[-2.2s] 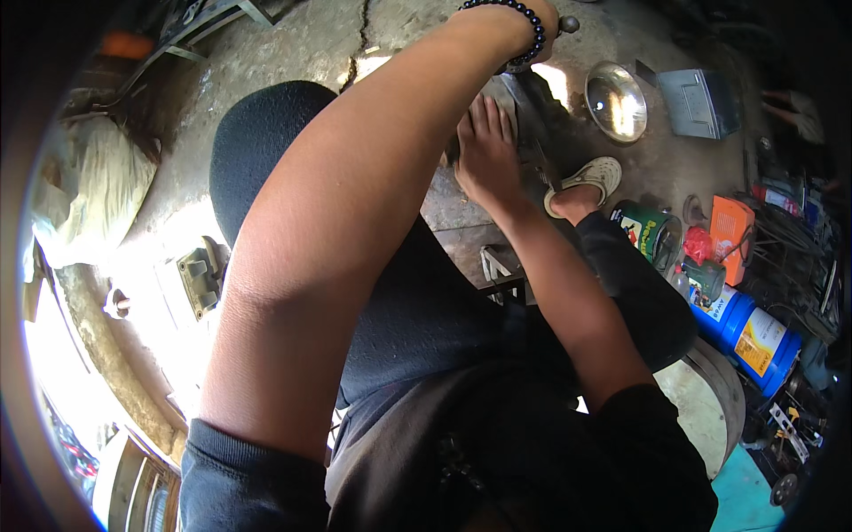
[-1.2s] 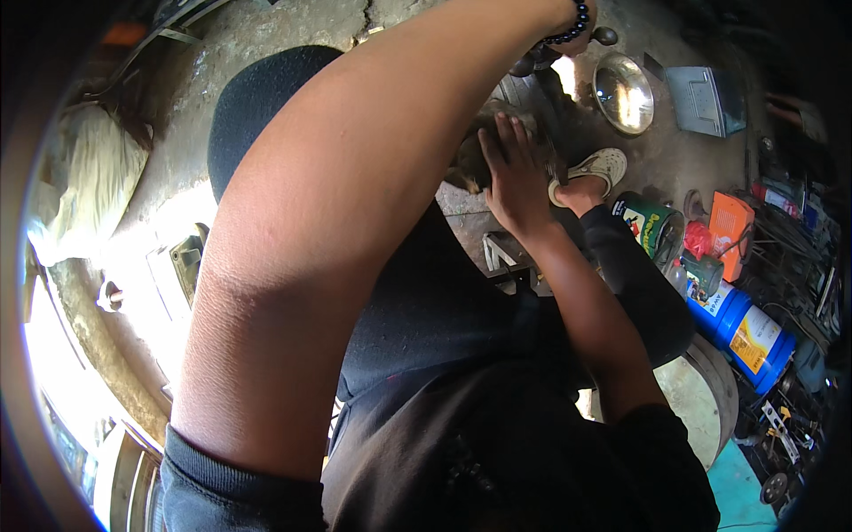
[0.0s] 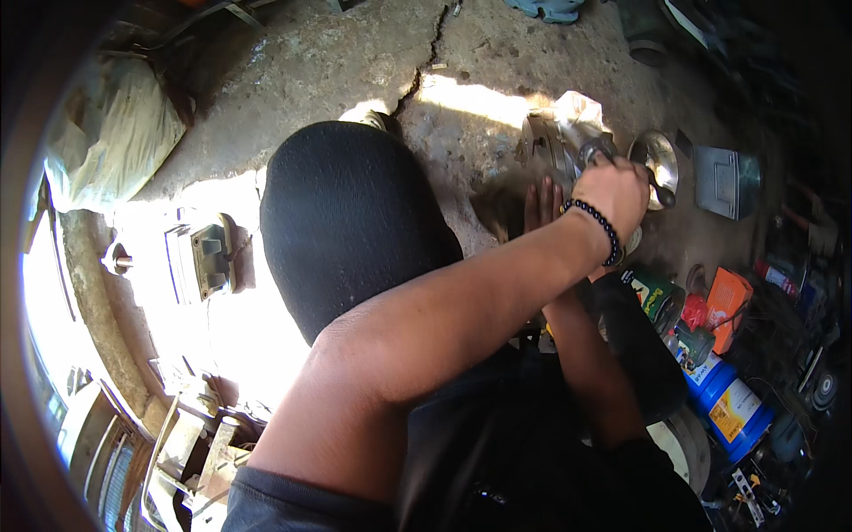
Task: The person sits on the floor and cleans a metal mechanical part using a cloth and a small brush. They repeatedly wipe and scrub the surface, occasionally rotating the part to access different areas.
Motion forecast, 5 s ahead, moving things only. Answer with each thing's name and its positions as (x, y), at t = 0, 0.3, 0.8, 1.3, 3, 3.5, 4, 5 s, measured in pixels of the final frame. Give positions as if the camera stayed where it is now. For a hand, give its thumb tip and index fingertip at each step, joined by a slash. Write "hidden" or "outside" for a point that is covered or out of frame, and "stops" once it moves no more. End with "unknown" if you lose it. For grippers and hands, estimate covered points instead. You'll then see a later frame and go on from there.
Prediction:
metal rotary table with ball crank: (559, 153) (569, 145) (569, 147) (573, 160) (568, 168) (561, 163) (568, 187) (515, 110)
dirty brown rag: (503, 206) (500, 182) (499, 185) (505, 208) (506, 227) (520, 215) (531, 244) (550, 388)
left hand: (626, 191)/(621, 177) (621, 201)/(621, 188) (622, 213)/(619, 192) (625, 220)/(624, 201) (629, 239)/(624, 208) (623, 201)/(620, 198) (607, 132)/(593, 115) (543, 19)/(531, 5)
right hand: (521, 218)/(536, 186) (511, 205)/(532, 155) (521, 204)/(532, 169) (521, 224)/(539, 194) (525, 226)/(536, 186) (515, 270)/(528, 228) (565, 276)/(560, 236) (571, 396)/(572, 397)

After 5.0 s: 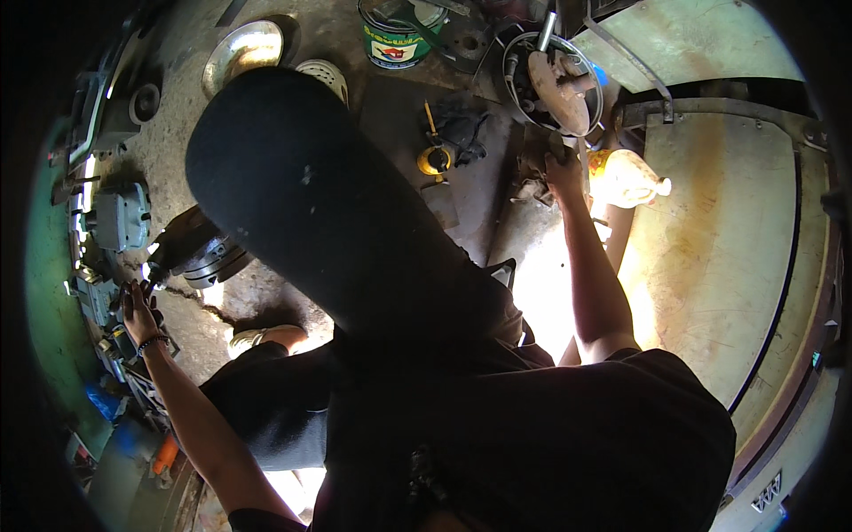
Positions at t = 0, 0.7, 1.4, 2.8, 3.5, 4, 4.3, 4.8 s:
metal rotary table with ball crank: (206, 249) (196, 251) (207, 262) (165, 438) (166, 389) (178, 298) (191, 265) (186, 264)
dirty brown rag: (539, 170) (490, 177) hidden hidden hidden hidden hidden hidden
dark gray sandpaper piece: (441, 203) hidden hidden hidden (241, 293) (237, 295) (235, 297) (215, 297)
left hand: (134, 285)/(132, 280) (156, 304)/(147, 290) (153, 280)/(144, 281) (162, 447)/(161, 426) (176, 403)/(179, 388) (166, 312)/(172, 305) (161, 275)/(165, 267) (168, 284)/(171, 269)
right hand: (546, 153)/(555, 145) (432, 201)/(462, 196) (524, 97)/(525, 74) (236, 272)/(214, 275) (260, 264)/(227, 271) (243, 274)/(211, 276) (258, 272)/(222, 272) (238, 279)/(203, 275)

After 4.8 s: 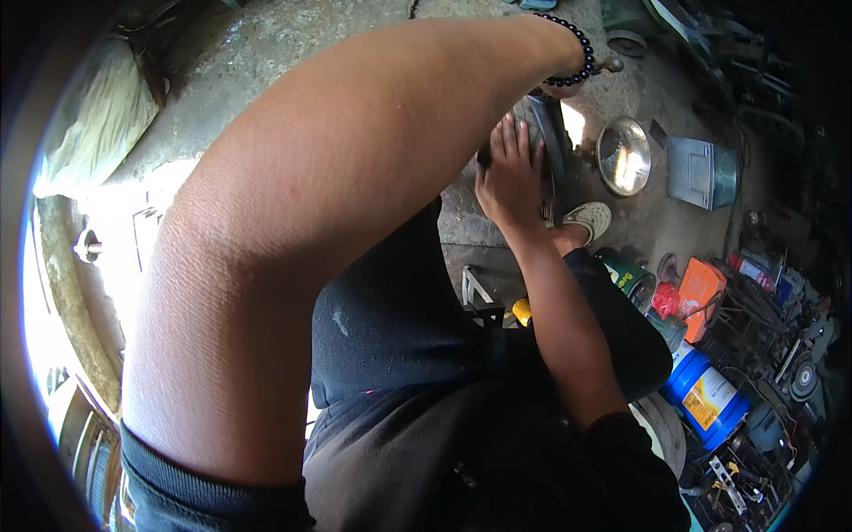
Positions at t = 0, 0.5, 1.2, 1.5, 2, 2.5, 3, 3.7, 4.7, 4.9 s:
dark gray sandpaper piece: (487, 153) (487, 155) (489, 138) (485, 162) (487, 133) (485, 156) (490, 174) (485, 163) (468, 135) (487, 163)
left hand: (529, 92)/(530, 89) (533, 90)/(536, 77) (525, 88)/(544, 74) (525, 79)/(525, 75) (528, 92)/(525, 85) (516, 81)/(550, 68) (513, 79)/(547, 75) (515, 81)/(540, 69) (508, 82)/(514, 70) (522, 92)/(526, 82)
right hand: (480, 167)/(500, 124) (478, 172)/(499, 130) (479, 159)/(504, 120) (477, 177)/(501, 139) (479, 153)/(504, 117) (481, 173)/(500, 136) (481, 184)/(501, 150) (479, 175)/(499, 141) (464, 148)/(481, 108) (484, 175)/(498, 137)

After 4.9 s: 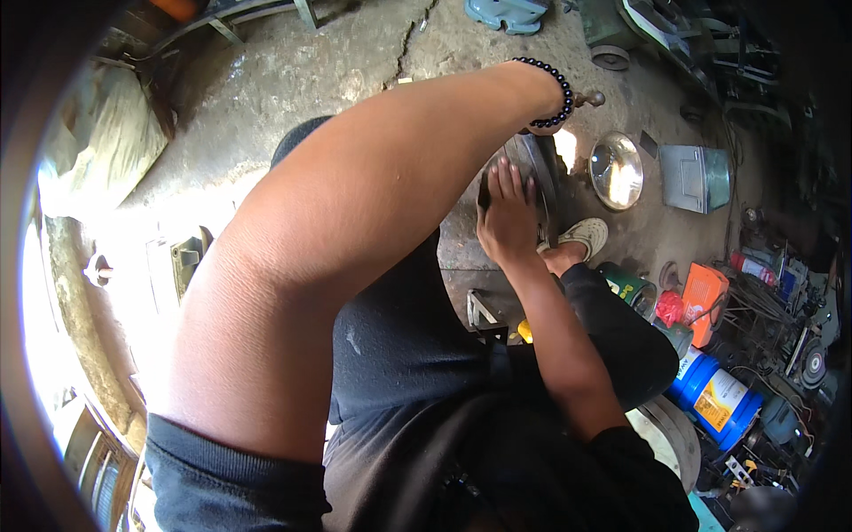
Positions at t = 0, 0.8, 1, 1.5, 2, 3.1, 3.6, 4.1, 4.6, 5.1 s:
metal rotary table with ball crank: (532, 160) (543, 181) (544, 176) (536, 166) (529, 164) (528, 167) (526, 156) (524, 163) (529, 156) (518, 162)
dark gray sandpaper piece: (486, 190) hidden hidden hidden (474, 184) (486, 201) (477, 172) (486, 196) (480, 170) (483, 199)
left hand: (514, 121)/(517, 111) (523, 133)/(527, 125) (525, 136)/(531, 127) (507, 123)/(512, 114) (506, 121)/(514, 111) (511, 125)/(512, 116) (515, 104)/(513, 105) (532, 117)/(529, 105) (523, 125)/(532, 104) (514, 104)/(510, 105)
right hand: (483, 202)/(495, 165) (480, 176)/(482, 149) (477, 165)/(479, 136) (474, 174)/(482, 136) (480, 195)/(489, 157) (482, 215)/(494, 174) (475, 195)/(491, 156) (482, 210)/(498, 174) (474, 189)/(495, 150) (472, 213)/(492, 177)

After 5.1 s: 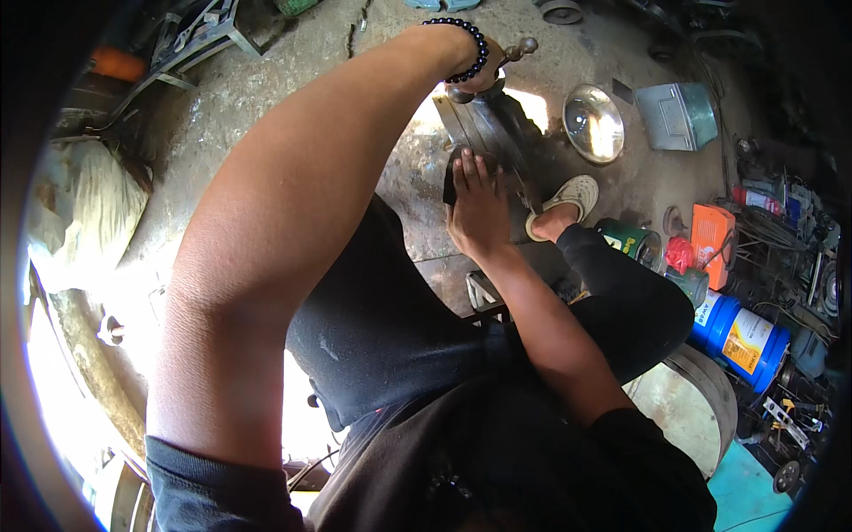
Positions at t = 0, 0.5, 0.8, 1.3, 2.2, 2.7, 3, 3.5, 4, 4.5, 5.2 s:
dark gray sandpaper piece: (454, 177) (509, 150) (564, 118) (550, 112) (402, 79) (442, 128) (443, 133) (452, 151) (467, 146) (468, 154) (460, 137)
left hand: (460, 76)/(457, 78) (468, 67)/(482, 52) (475, 84)/(473, 40) (484, 57)/(456, 58) (404, 74)/(409, 69) (431, 148)/(439, 121) (437, 155)/(438, 121) (452, 173)/(450, 138) (476, 163)/(442, 130) (474, 174)/(460, 149) (478, 160)/(459, 135)
right hand: (447, 193)/(458, 153) (513, 158)/(514, 152) (561, 123)/(581, 117) (559, 117)/(564, 98) (445, 51)/(422, 57) (511, 56)/outside (484, 56)/(489, 14) (490, 52)/(496, 20) (486, 43)/(492, 21) (487, 48)/(493, 21) (494, 48)/(501, 19)

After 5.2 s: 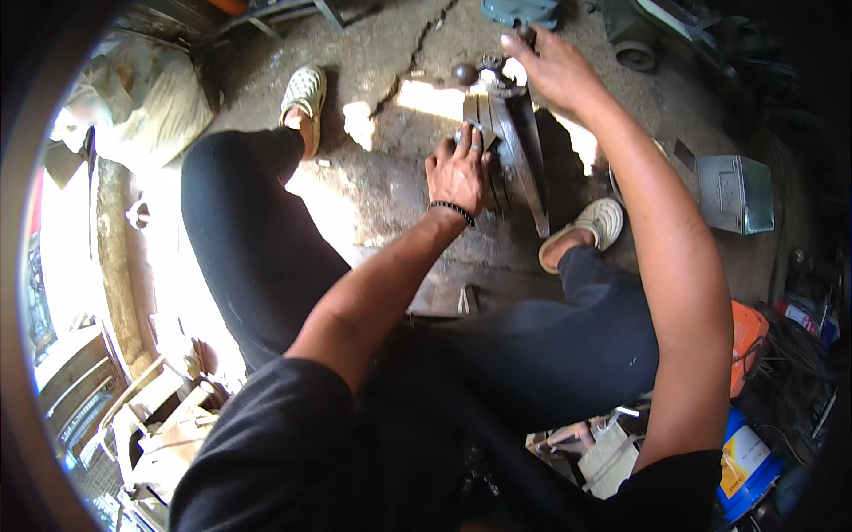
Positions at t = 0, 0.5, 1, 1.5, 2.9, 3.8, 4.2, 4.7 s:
dark gray sandpaper piece: (479, 140) (489, 152) (483, 161) (481, 160) (480, 139) (480, 122) (479, 114) (485, 168)
left hand: (491, 166)/(480, 138) (494, 171)/(491, 140) (486, 180)/(492, 150) (478, 180)/(490, 150) (489, 152)/(490, 125) (480, 114)/(475, 104) (484, 128)/(483, 113) (487, 182)/(491, 152)

